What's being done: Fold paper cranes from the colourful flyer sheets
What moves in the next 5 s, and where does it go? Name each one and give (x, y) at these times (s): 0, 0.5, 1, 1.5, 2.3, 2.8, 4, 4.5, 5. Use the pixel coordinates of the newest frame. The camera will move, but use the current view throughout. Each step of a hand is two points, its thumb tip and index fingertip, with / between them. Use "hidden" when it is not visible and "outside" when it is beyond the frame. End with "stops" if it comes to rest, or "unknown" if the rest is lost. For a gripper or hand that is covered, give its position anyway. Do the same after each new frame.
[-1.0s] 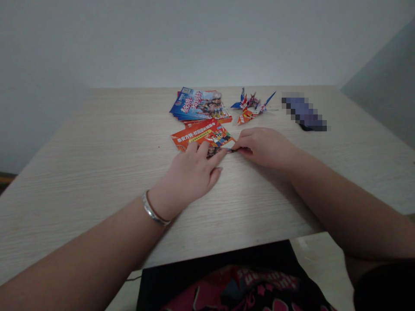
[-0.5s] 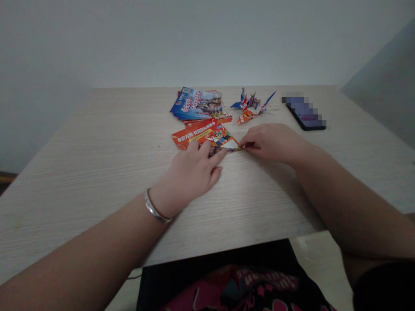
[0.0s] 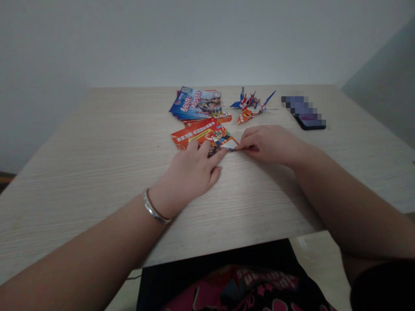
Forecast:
partly folded orange and blue flyer sheet: (205, 137) (205, 138) (205, 137) (205, 138) (214, 140) (211, 140) (209, 135) (213, 136) (210, 138)
left hand: (220, 166)/(224, 150) (220, 166)/(224, 150) (220, 166)/(224, 150) (220, 166)/(227, 150) (207, 164)/(205, 165) unknown
right hand: (245, 149)/(235, 152) (251, 147)/(241, 152) (246, 146)/(235, 150) (243, 152)/(235, 156) (251, 151)/(245, 157) (249, 152)/(243, 157) (228, 150)/(225, 150) (233, 153)/(230, 153) (251, 140)/(249, 140)

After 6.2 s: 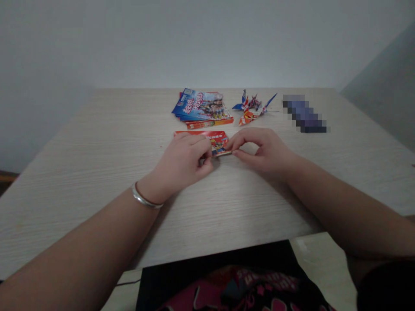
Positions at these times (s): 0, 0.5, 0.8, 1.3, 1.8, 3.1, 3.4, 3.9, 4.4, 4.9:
partly folded orange and blue flyer sheet: (209, 140) (215, 144) (216, 143) (227, 142) (215, 143) (220, 149) (217, 145) (219, 148) (223, 151) (235, 153)
left hand: (209, 158)/(206, 164) (202, 159)/(200, 164) (203, 158)/(202, 162) (197, 160)/(196, 163) (209, 158)/(210, 156) (214, 175)/(210, 144) (217, 166)/(211, 143) (206, 159)/(208, 141) (206, 159)/(209, 146) (216, 167)/(219, 158)
right hand: (234, 153)/(234, 156) (253, 134)/(260, 136) (237, 146)/(235, 147) (262, 130)/(258, 134) (227, 169)/(223, 170) (243, 146)/(231, 142) (239, 150)/(231, 149) (240, 155)/(233, 155) (236, 162)/(240, 162) (241, 154)/(250, 159)

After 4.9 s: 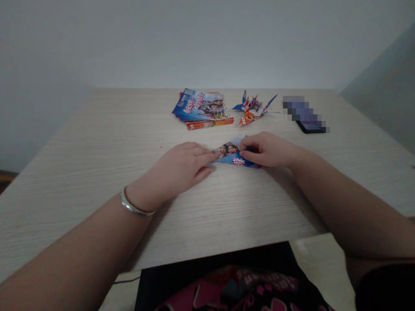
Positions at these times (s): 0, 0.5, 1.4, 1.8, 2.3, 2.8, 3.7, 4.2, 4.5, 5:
left hand: (213, 169)/(217, 159) (214, 174)/(224, 155) (214, 175)/(217, 163) (214, 174)/(216, 162) (217, 176)/(222, 162) (217, 176)/(224, 165) (216, 176)/(222, 162) (216, 175)/(219, 164) (216, 175)/(219, 164) (214, 174)/(215, 166)
right hand: (239, 155)/(248, 161) (248, 150)/(252, 155) (230, 151)/(235, 153) (228, 149)/(236, 153) (231, 146)/(234, 146) (232, 145)/(234, 146) (225, 151)/(230, 151) stops

